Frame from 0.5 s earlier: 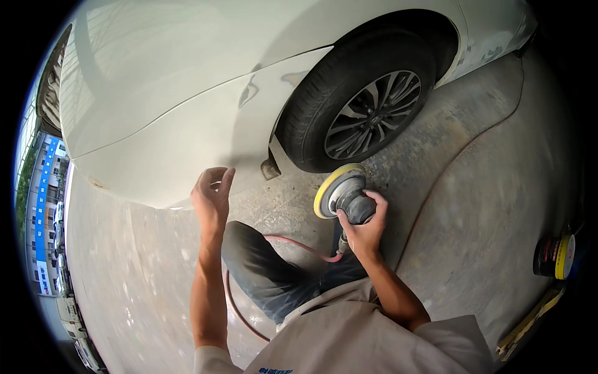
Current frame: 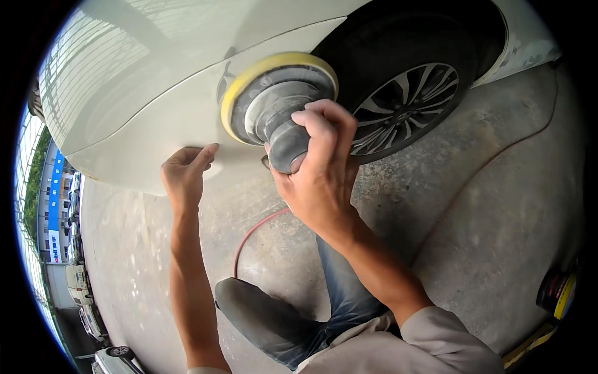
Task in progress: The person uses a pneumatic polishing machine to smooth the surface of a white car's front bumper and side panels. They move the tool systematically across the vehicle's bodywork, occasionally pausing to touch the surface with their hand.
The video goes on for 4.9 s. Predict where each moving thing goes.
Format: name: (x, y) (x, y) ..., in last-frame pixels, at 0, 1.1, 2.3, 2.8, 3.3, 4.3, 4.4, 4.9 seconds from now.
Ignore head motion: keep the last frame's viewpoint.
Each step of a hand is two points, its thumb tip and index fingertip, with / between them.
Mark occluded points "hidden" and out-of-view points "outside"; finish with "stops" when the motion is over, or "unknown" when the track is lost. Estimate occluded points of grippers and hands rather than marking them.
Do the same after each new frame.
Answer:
pneumatic polisher with yellow pad: (280, 110) (277, 101) (335, 81) (373, 191) (307, 203) (136, 215) (102, 197) (97, 205)
left hand: (213, 143)/(208, 154) (214, 141)/(210, 152) (219, 136)/(214, 148) (221, 151)/(219, 159) (221, 165)/(223, 173) (63, 242)/(67, 196) (58, 242)/(58, 191) (83, 229)/(88, 211)
right hand: (282, 156)/(303, 117) (281, 147)/(291, 107) (323, 107)/(373, 78) (357, 202)/(404, 186) (303, 218)/(333, 193) (143, 210)/(140, 193) (146, 220)/(139, 198) (93, 207)/(111, 204)

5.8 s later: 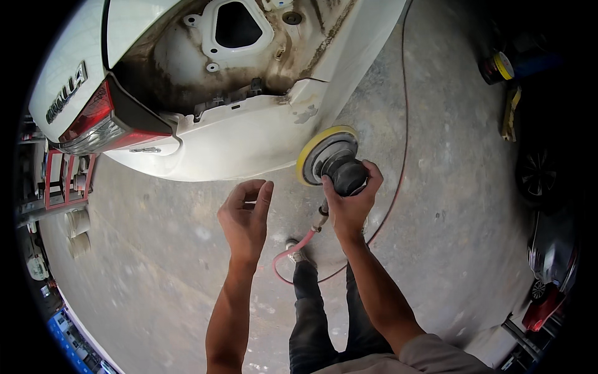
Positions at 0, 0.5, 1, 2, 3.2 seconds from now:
pneumatic polisher with yellow pad: (335, 163) (351, 248) (365, 245) (365, 250) (415, 218)
left hand: (274, 184)/(269, 184) (262, 107)/(268, 131) (283, 124)/(273, 98) (281, 112)/(263, 94) (281, 117)/(258, 94)
right hand: (324, 182)/(360, 165) (349, 260)/(370, 242) (362, 257)/(382, 241) (362, 261)/(380, 246) (415, 231)/(430, 213)

